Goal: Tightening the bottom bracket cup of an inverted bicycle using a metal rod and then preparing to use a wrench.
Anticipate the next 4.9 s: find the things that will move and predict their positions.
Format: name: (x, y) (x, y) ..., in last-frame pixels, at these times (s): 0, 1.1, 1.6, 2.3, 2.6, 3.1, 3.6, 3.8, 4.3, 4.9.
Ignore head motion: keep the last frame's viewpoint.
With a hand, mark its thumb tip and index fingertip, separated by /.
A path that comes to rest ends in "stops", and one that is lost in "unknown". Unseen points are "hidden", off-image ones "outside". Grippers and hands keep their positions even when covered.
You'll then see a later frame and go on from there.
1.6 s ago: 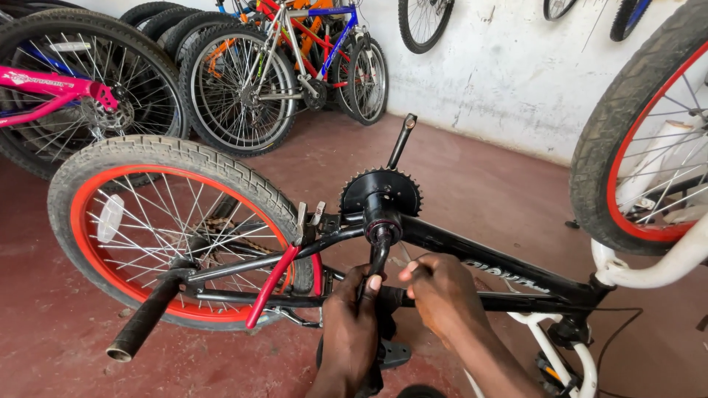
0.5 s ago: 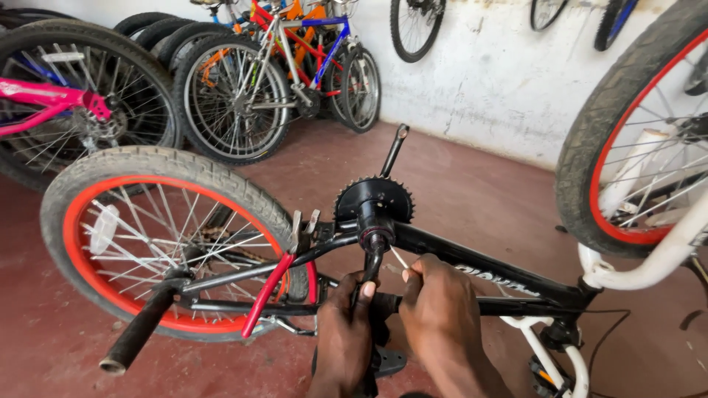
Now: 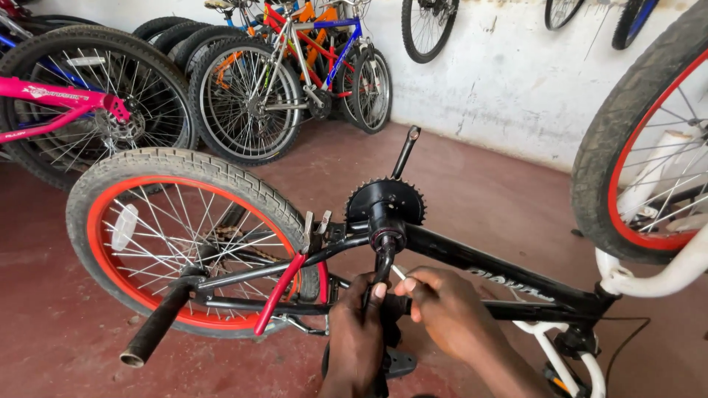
thin metal rod: (402, 275) (418, 315) (406, 317) (399, 308) (404, 288) (402, 298) (405, 326) (402, 321) (391, 309) (378, 319)
left hand: (382, 284)/(393, 284) (380, 288)/(392, 282) (382, 285)/(396, 281) (382, 295)/(395, 285) (380, 289)/(391, 284) (381, 288)/(394, 285) (378, 290)/(390, 284) (378, 289)/(391, 284) (376, 310)/(391, 285) (364, 292)/(374, 281)
right hand: (412, 280)/(398, 298) (405, 268)/(394, 278) (395, 258)/(379, 272) (390, 283)/(384, 286) (412, 287)/(398, 297) (393, 276)/(380, 282) (395, 274)/(391, 276) (399, 276)/(390, 288) (397, 260)/(378, 270) (371, 282)/(367, 277)

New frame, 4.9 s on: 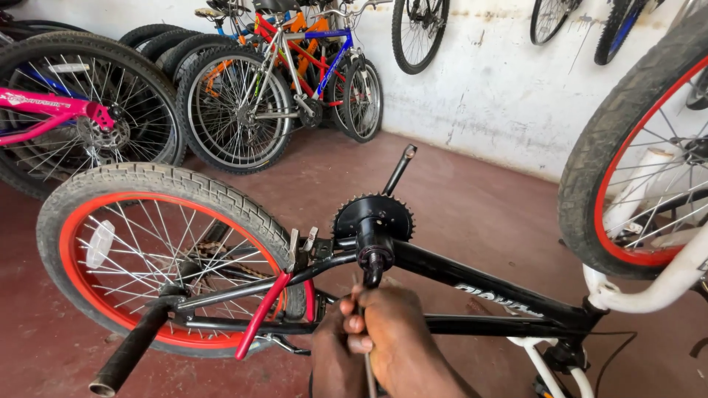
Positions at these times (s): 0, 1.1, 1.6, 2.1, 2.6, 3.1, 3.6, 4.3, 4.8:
thin metal rod: (364, 337) (400, 320) (377, 297) (372, 314) (371, 311) (366, 322) (388, 329) (384, 322) (392, 271)
left hand: (350, 308)/(361, 296) (363, 304)/(373, 296) (362, 307)/(372, 297) (363, 306)/(374, 308) (362, 308)/(372, 299) (348, 312)/(363, 302) (356, 312)/(366, 301) (359, 312)/(368, 297) (353, 303)/(356, 297)
right hand: (356, 298)/(353, 293) (379, 288)/(370, 298) (379, 295)/(378, 295) (370, 282)/(365, 289) (370, 273)/(367, 284) (355, 299)/(360, 308) (379, 297)/(378, 303) (378, 296)/(381, 294) (399, 288)/(391, 289)

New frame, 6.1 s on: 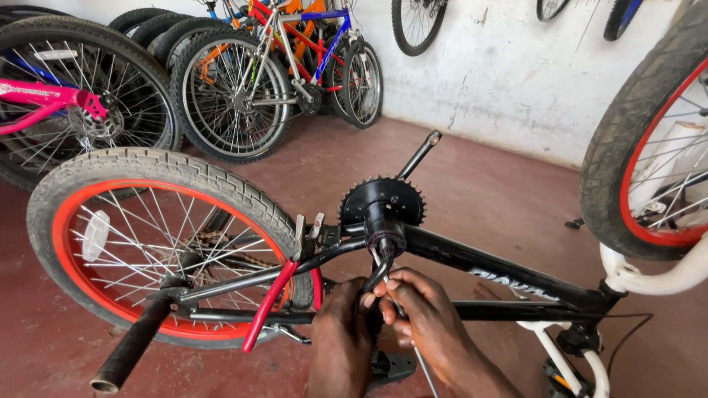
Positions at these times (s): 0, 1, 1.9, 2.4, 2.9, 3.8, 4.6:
thin metal rod: (405, 323) (400, 306) (391, 316) (422, 327) (406, 323) (387, 290) (380, 271)
left hand: (369, 297)/(374, 300) (365, 296)/(370, 288) (367, 301)/(374, 287) (368, 292)/(372, 296) (387, 306)/(395, 290) (371, 297)/(378, 288) (361, 306)/(369, 296)
right hand: (387, 278)/(376, 298) (401, 268)/(380, 278) (381, 256)/(378, 276) (407, 280)/(385, 310) (402, 286)/(383, 309) (391, 301)/(383, 329) (384, 290)/(377, 319)

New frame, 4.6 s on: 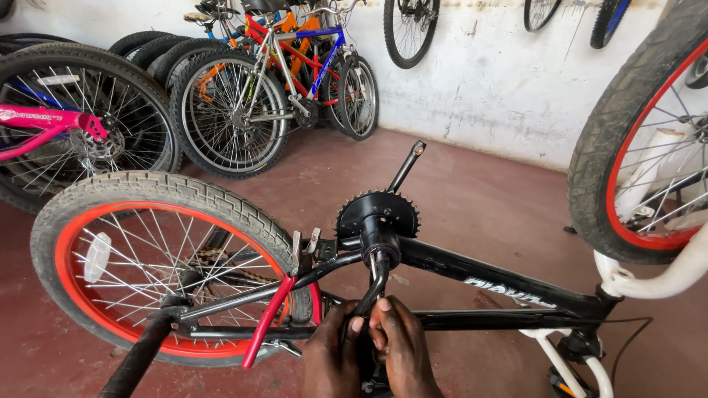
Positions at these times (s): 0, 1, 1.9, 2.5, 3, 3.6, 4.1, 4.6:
thin metal rod: (377, 282) (381, 288) (378, 307) (379, 286) (380, 279) (384, 281) hidden hidden
black bicycle crank with chainring: (381, 265) (380, 263) (383, 261) (378, 258) (378, 256) (380, 258) (381, 264) (371, 249)
left hand: (359, 318)/(368, 308) (359, 284)/(371, 308) (373, 261)/(372, 311) (381, 263)/(371, 311) (384, 256)/(376, 312) (380, 256)/(377, 309) (343, 310)/(352, 292) (343, 289)/(335, 265)
right hand: (382, 301)/(376, 330) (389, 290)/(375, 330) (381, 300)/(380, 339) (384, 290)/(374, 325) (380, 280)/(381, 318) (387, 281)/(390, 317) (404, 342)/(387, 374) (427, 311)/(424, 260)

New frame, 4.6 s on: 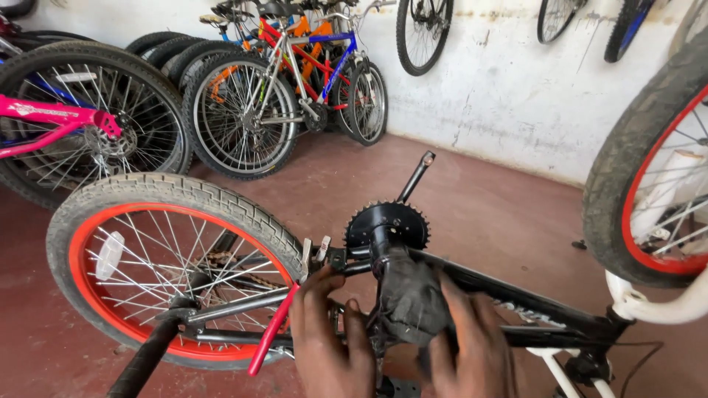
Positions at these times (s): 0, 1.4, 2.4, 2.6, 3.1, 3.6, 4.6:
black bicycle crank with chainring: (383, 263) (390, 277) (380, 261) (379, 265) (386, 278) (390, 274) (393, 282)
dark rag: (412, 301) (419, 310) (387, 296) (388, 306) (401, 323) (393, 345) (416, 328)
left hand: (353, 303)/(346, 278) (376, 312)/(381, 332) (375, 315)/(386, 327) (372, 317)/(385, 329) (375, 314)/(377, 299) (355, 320)/(358, 320) (375, 271)/(385, 256)
right hand: (436, 327)/(434, 275) (436, 294)/(435, 274) (404, 270)/(382, 252) (414, 273)/(398, 257) (412, 286)/(410, 283) (401, 312)/(393, 293) (415, 280)/(413, 239)

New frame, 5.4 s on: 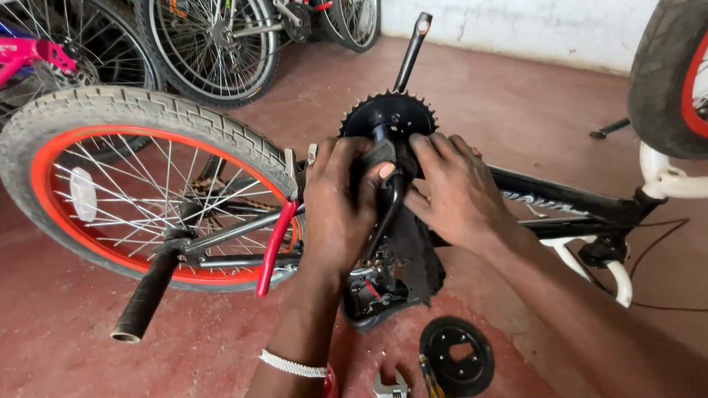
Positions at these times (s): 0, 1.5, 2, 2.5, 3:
black bicycle crank with chainring: (395, 186) (403, 168) (393, 173) (397, 178) (397, 178)
dark rag: (412, 243) (388, 244) (429, 206) (438, 243) (445, 197)
left hand: (385, 166)/(375, 150) (415, 175)/(374, 146) (361, 176)/(365, 149) (411, 199)/(395, 221) (411, 171)/(393, 236)
right hand: (407, 188)/(414, 144) (390, 187)/(410, 138) (434, 180)/(414, 141) (454, 201)/(444, 199) (457, 160)/(444, 145)

